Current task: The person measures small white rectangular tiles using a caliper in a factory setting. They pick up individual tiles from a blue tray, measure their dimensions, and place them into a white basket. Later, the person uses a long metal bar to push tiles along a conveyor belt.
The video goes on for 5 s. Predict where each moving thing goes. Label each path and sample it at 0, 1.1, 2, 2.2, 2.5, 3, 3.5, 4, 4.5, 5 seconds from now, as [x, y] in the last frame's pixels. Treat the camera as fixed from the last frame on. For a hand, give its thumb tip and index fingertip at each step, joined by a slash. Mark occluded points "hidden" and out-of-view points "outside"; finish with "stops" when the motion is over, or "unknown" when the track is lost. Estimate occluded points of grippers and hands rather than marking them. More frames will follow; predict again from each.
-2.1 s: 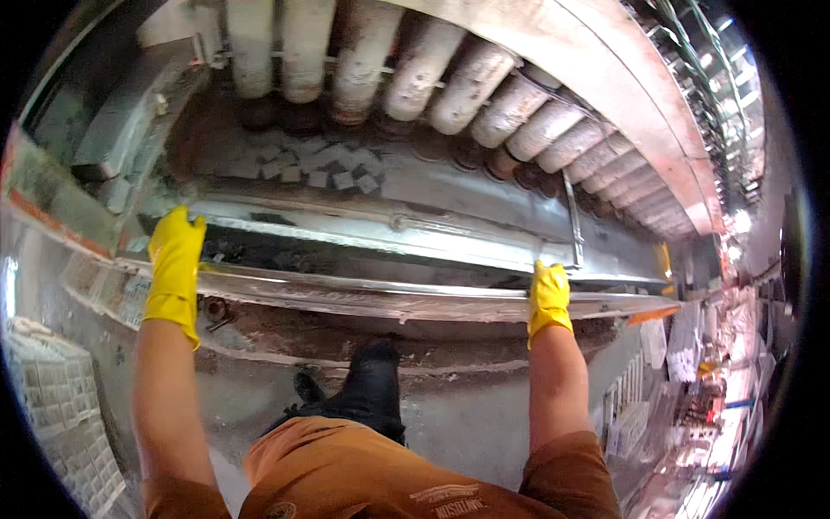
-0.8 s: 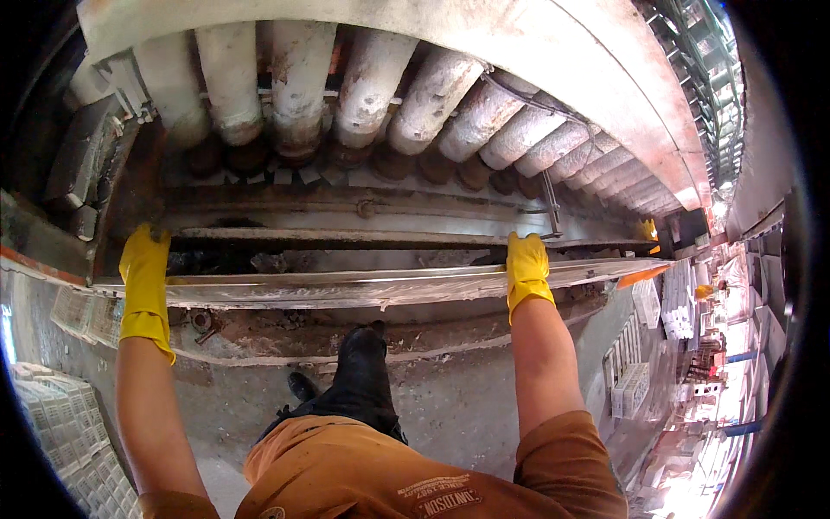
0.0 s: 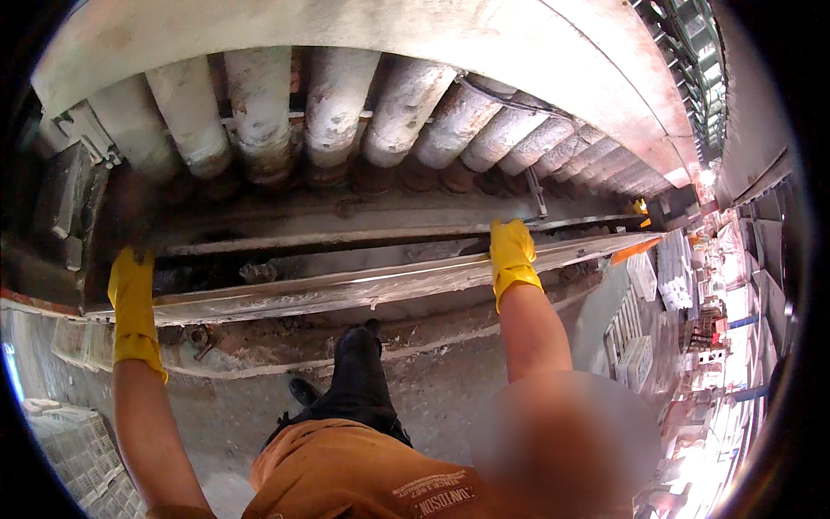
left hand: [149, 249]/[136, 246] [151, 297]/[137, 291] [154, 315]/[143, 309] [158, 320]/[145, 313] [164, 325]/[149, 317] [164, 326]/[151, 320] [152, 318]/[139, 310] [149, 305]/[135, 297] [146, 291]/[132, 284] [145, 259]/[130, 253]
right hand: [499, 222]/[511, 228] [501, 261]/[513, 265] [502, 285]/[508, 289] [504, 289]/[510, 292] [503, 290]/[512, 294] [504, 286]/[514, 288] [504, 280]/[514, 283] [501, 265]/[509, 267] [500, 255]/[508, 257] [496, 229]/[509, 235]

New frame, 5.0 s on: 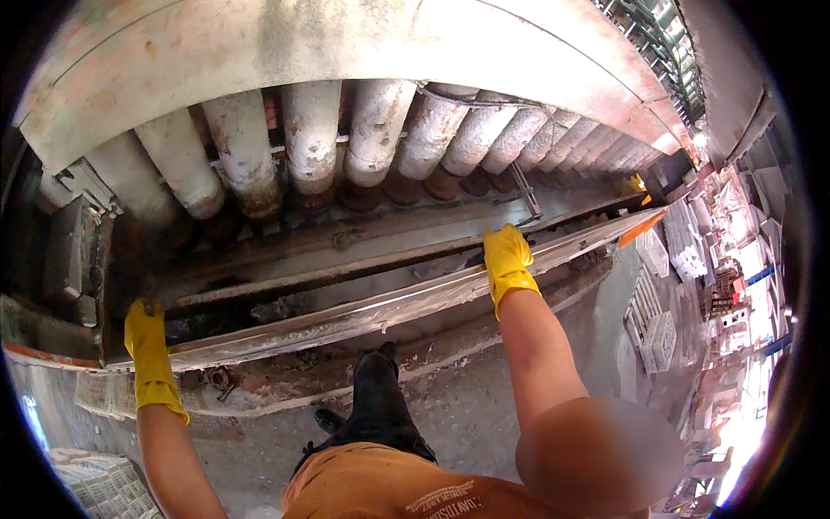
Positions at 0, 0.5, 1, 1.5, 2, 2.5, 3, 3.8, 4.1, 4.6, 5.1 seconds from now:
left hand: [156, 304]/[142, 301] [155, 290]/[141, 285] [159, 322]/[145, 316] [164, 342]/[151, 337] [165, 355]/[152, 352] [194, 379]/[180, 385] [205, 388]/[188, 393] [205, 387]/[189, 393] [197, 372]/[180, 378] [188, 356]/[170, 363] [184, 342]/[165, 349]
right hand: [489, 230]/[504, 234] [485, 221]/[500, 224] [520, 242]/[550, 252] [522, 256]/[528, 266] [547, 267]/[548, 266] [558, 274]/[559, 271] [563, 274]/[564, 274] [556, 275]/[559, 279] [555, 265]/[559, 271] [551, 258]/[557, 261] [552, 252]/[552, 250]

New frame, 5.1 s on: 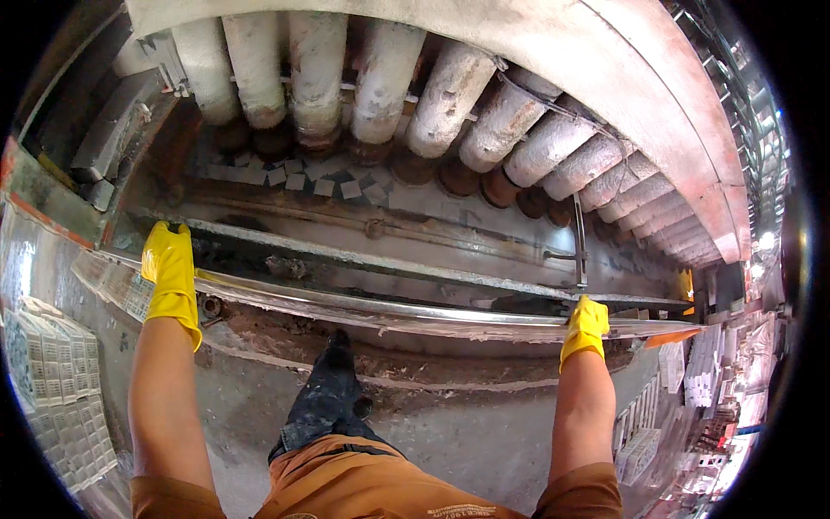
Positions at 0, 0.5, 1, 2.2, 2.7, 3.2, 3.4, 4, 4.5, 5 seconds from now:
left hand: [183, 225]/[164, 224] [192, 195]/[173, 198] [197, 185]/[182, 189] [182, 236]/[165, 238] [178, 258]/[160, 260] [180, 275]/[167, 279] [179, 279]/[168, 286] [179, 285]/[169, 290] [178, 263]/[165, 265] [177, 248]/[164, 252]
right hand: [582, 308]/[583, 307] [584, 283]/[591, 291] [587, 271]/[590, 285] [582, 306]/[585, 317] [584, 317]/[581, 332] [583, 331]/[583, 347] [580, 335]/[579, 348] [578, 343]/[578, 345] [579, 328]/[580, 330] [578, 314]/[582, 328]

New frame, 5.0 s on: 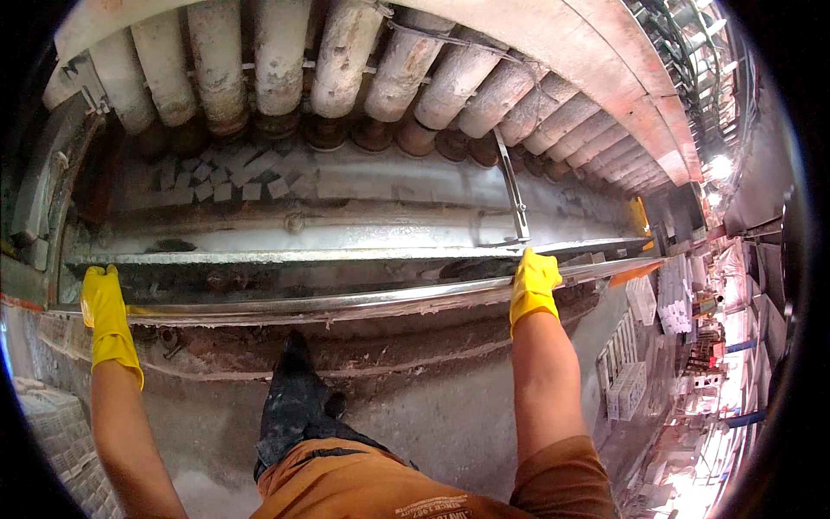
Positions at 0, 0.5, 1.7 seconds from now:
left hand: [111, 263]/[101, 272] [113, 240]/[104, 248] [117, 190]/[106, 201]
right hand: [526, 253]/[533, 267] [529, 237]/[538, 252] [520, 202]/[537, 220]

